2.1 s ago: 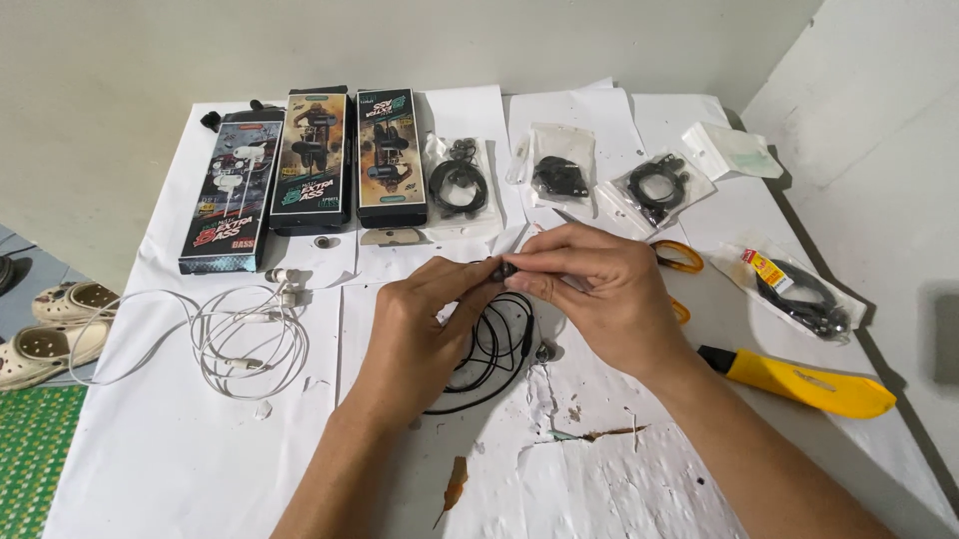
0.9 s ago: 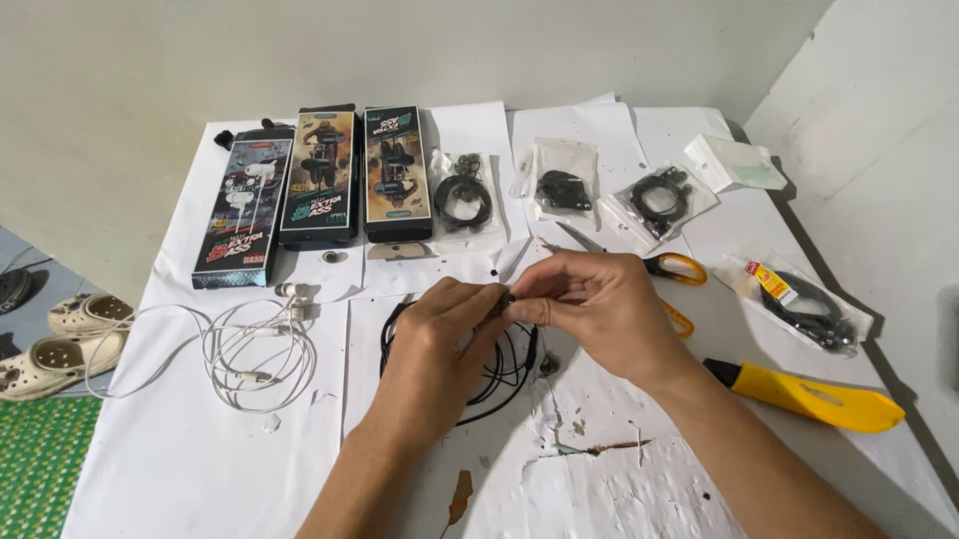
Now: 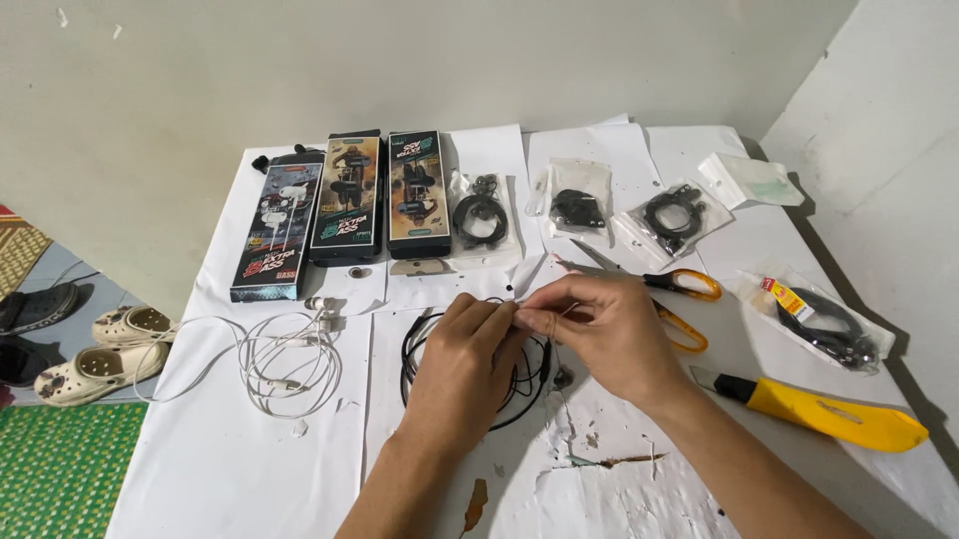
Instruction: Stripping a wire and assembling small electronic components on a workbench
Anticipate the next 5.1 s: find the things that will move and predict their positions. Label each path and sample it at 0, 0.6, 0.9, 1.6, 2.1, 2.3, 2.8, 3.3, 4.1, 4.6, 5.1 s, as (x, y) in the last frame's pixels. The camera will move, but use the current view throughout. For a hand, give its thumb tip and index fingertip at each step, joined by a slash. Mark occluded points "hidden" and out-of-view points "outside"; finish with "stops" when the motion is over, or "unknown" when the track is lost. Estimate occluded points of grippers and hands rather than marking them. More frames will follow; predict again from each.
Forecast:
black wired earphones: (521, 377) (499, 376) stops
left hand: (526, 323)/(517, 330) (522, 313)/(531, 288) (524, 315)/(538, 302) (532, 327)/(538, 290) (504, 306)/(507, 274) (501, 307)/(498, 277) (499, 301)/(505, 282) (505, 300)/(513, 284) (489, 293)/(505, 274) (500, 298)/(525, 291) (495, 298)/(522, 292)
right hand: (519, 319)/(521, 309) (531, 310)/(506, 289) (532, 317)/(514, 302) (538, 323)/(518, 313) (551, 290)/(534, 292) (532, 295)/(518, 305) (525, 301)/(524, 325) (528, 309)/(518, 323) (550, 299)/(543, 307) (551, 303)/(552, 319) (554, 287)/(547, 291)

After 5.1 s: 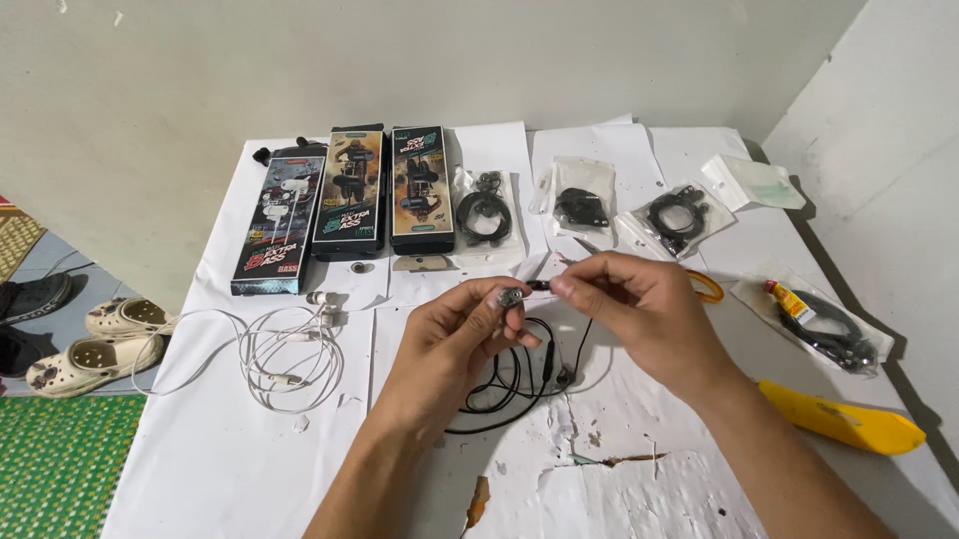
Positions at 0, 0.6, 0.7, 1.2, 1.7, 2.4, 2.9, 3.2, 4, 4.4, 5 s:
small black earbud housing: (509, 298) (521, 310) (522, 312) (518, 304) (514, 296) (516, 294) (517, 289) (517, 285) (503, 280) (523, 295) hidden
left hand: (502, 295)/(528, 290) (514, 302)/(536, 307) (513, 303)/(535, 302) (530, 308)/(532, 304) (520, 303)/(525, 286) (516, 298)/(519, 279) (525, 300)/(514, 277) (528, 297)/(519, 273) (502, 290)/(503, 269) (521, 303)/(527, 278) (527, 322)/(536, 272)
right hand: (561, 285)/(553, 289) (547, 307)/(537, 314) (545, 307)/(535, 315) (537, 305)/(530, 310) (531, 297)/(533, 282) (534, 301)/(532, 283) (531, 296)/(526, 282) (528, 296)/(523, 283) (534, 304)/(525, 289) (534, 302)/(531, 283) (534, 303)/(540, 295)

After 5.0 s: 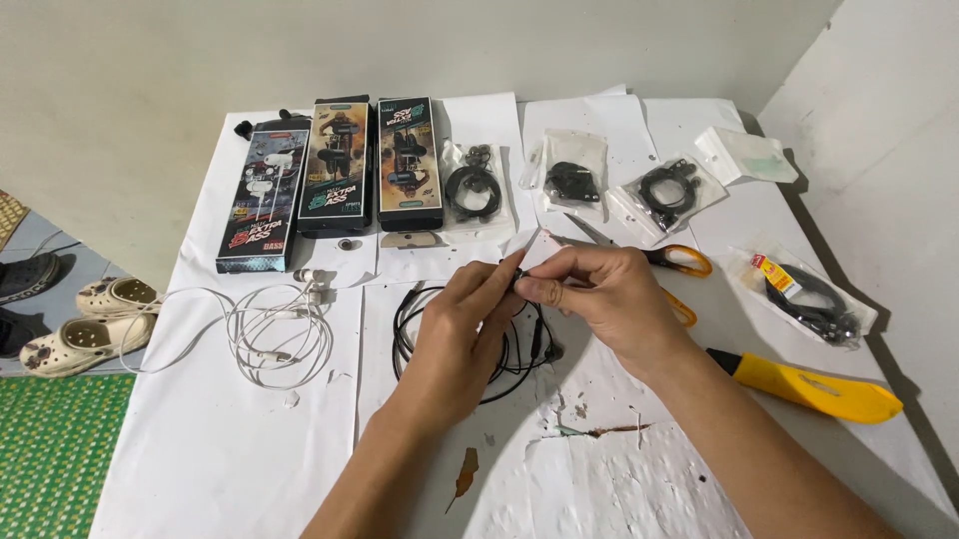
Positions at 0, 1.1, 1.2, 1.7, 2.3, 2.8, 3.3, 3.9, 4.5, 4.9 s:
black wired earphones: (506, 347) (506, 353) (509, 356) (510, 355) (508, 353) (505, 360) (503, 363) (453, 339) (477, 356) (525, 329)
small black earbud housing: hidden (517, 291) (517, 292) (518, 283) (523, 282) (514, 281) (512, 289) (400, 251) (475, 288) (559, 307)
yellow utility knife: (806, 386) (806, 386) (806, 386) (806, 386) (806, 386) (806, 386) (806, 386) (806, 386) (806, 386) (824, 403)
left hand: (511, 300)/(520, 250) (500, 304)/(513, 283) (502, 306)/(513, 287) (510, 299)/(516, 281) (509, 293)/(519, 280) (534, 309)/(511, 275) (522, 304)/(514, 283) (415, 263)/(401, 245) (486, 312)/(478, 274) (570, 318)/(559, 295)
right hand: (518, 281)/(524, 273) (527, 295)/(519, 271) (527, 294)/(521, 274) (532, 283)/(523, 269) (540, 282)/(530, 269) (532, 275)/(517, 265) (527, 283)/(513, 272) (658, 179)/(655, 174) (724, 186)/(718, 192) (784, 420)/(793, 365)

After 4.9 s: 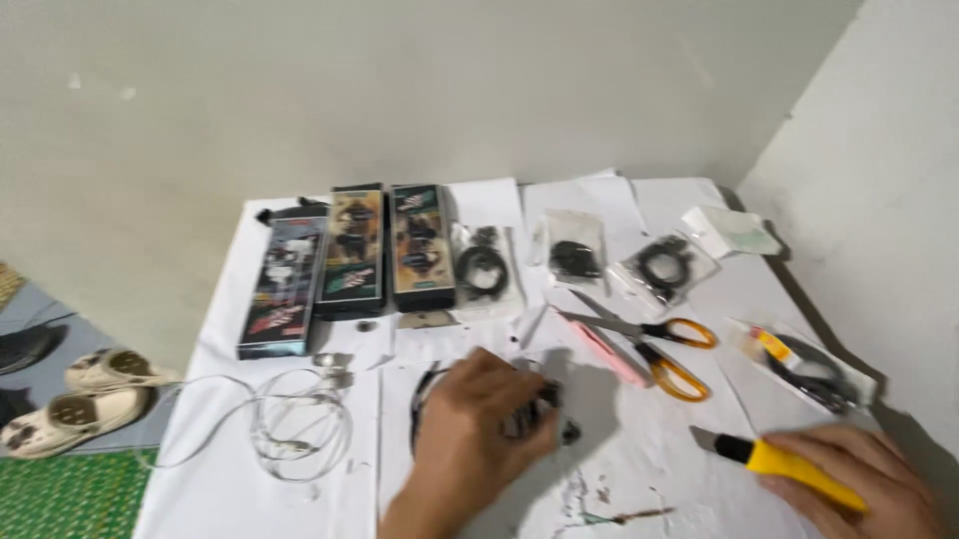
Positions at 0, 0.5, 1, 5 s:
black wired earphones: (517, 416) (550, 398) (508, 430) (460, 408)
small black earbud housing: (548, 392) (690, 396) (635, 413) (427, 314)
yellow utility knife: (802, 472) (848, 473) (824, 500) (721, 432)
left hand: (559, 403)/(547, 379) (691, 411)/(684, 393) (646, 430)/(633, 405) (439, 330)/(422, 305)
right hand: (767, 483)/(767, 427) (814, 499)/(824, 449) (876, 537)/(886, 504) unknown

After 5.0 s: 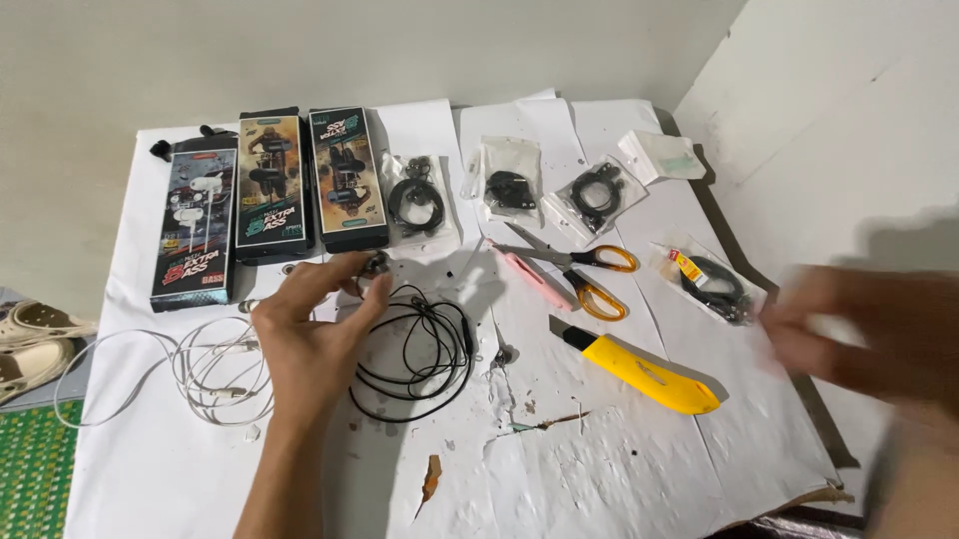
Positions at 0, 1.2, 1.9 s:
black wired earphones: (412, 353) (448, 356) (453, 354)
small black earbud housing: (375, 264) (453, 284) (462, 292)
left hand: (388, 279)/(369, 254) (447, 299)/(448, 283) (457, 304)/(456, 296)

